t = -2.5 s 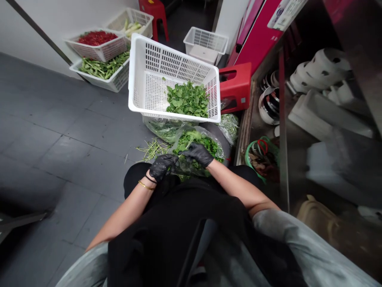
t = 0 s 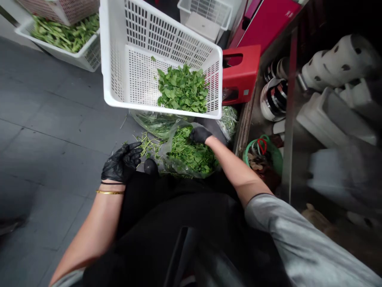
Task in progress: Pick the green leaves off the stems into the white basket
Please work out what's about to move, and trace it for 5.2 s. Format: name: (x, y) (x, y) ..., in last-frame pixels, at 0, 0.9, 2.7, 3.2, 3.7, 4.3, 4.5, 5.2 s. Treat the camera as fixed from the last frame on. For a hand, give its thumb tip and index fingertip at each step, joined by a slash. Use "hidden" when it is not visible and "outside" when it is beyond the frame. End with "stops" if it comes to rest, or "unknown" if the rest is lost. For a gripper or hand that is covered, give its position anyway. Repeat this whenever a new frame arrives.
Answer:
bunch of leafy green stems: hidden (238, 134) (170, 184) (165, 190) (164, 178) (165, 161) (164, 155) (164, 148)
left hand: (127, 148)/(134, 143) (167, 166)/(169, 158) unknown
right hand: (190, 135)/(190, 133) (216, 143)/(211, 141) (196, 157)/(198, 149) (194, 169)/(191, 160) (200, 165)/(199, 159) (168, 156)/(174, 154) (177, 154)/(179, 152) (161, 151)/(163, 151)

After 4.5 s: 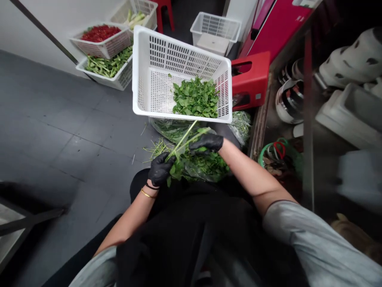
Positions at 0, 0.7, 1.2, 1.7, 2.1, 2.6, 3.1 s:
bunch of leafy green stems: (177, 151) (178, 146) (175, 153) (168, 154) (152, 152) (155, 158) (180, 166)
right hand: (188, 150)/(191, 149) (175, 149)/(177, 149) (173, 148)/(177, 148) (171, 167)/(174, 165) (181, 135)/(184, 140) (197, 92)/(200, 89) (179, 158)/(189, 156)

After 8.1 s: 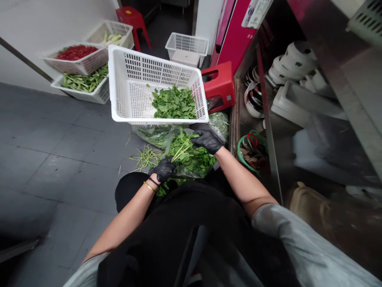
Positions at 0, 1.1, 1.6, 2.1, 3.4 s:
bunch of leafy green stems: (178, 155) (160, 161) (149, 164) (130, 166) (121, 158)
right hand: (187, 140)/(188, 138) (175, 161)/(177, 157) (161, 169)/(158, 163) (163, 148)/(167, 148) (184, 88)/(182, 89)

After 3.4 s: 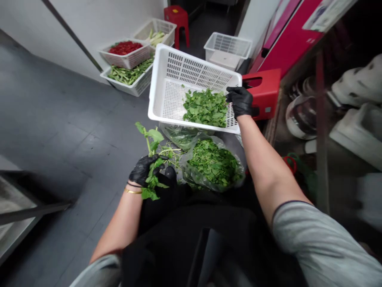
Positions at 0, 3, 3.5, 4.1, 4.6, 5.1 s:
bunch of leafy green stems: (152, 159) (165, 156) (181, 181) (178, 195) (177, 198) (187, 184)
left hand: (158, 156)/(160, 160) (170, 162)/(174, 162) (183, 189)/(185, 188) (182, 199)/(186, 203) (183, 191)/(184, 195) (194, 186)/(192, 173)
right hand: (225, 95)/(222, 95) (186, 131)/(185, 122) (205, 158)/(197, 151) (218, 182)/(219, 180) (204, 204)/(205, 194) (187, 181)/(194, 178)

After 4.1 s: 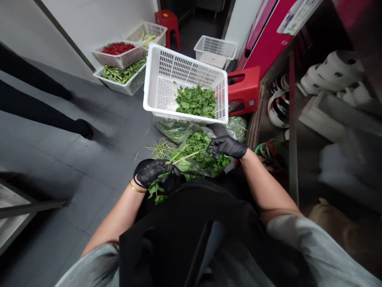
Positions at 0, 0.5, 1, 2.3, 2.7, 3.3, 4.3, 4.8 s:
bunch of leafy green stems: (171, 163) (170, 166) (179, 156) (175, 143) (166, 130) (161, 141) (156, 138) (159, 142)
left hand: (175, 166)/(179, 171) (175, 160)/(177, 165) (184, 154)/(182, 147) (174, 143)/(172, 142) (171, 131)/(168, 131) (168, 136)/(165, 141) (161, 140)/(158, 131) (159, 143)/(158, 150)
right hand: (204, 151)/(206, 152) (193, 168)/(194, 163) (179, 153)/(185, 153) (194, 111)/(192, 112) (189, 108)/(189, 110) (176, 154)/(177, 158) (157, 138)/(157, 135) (167, 128)/(170, 132)

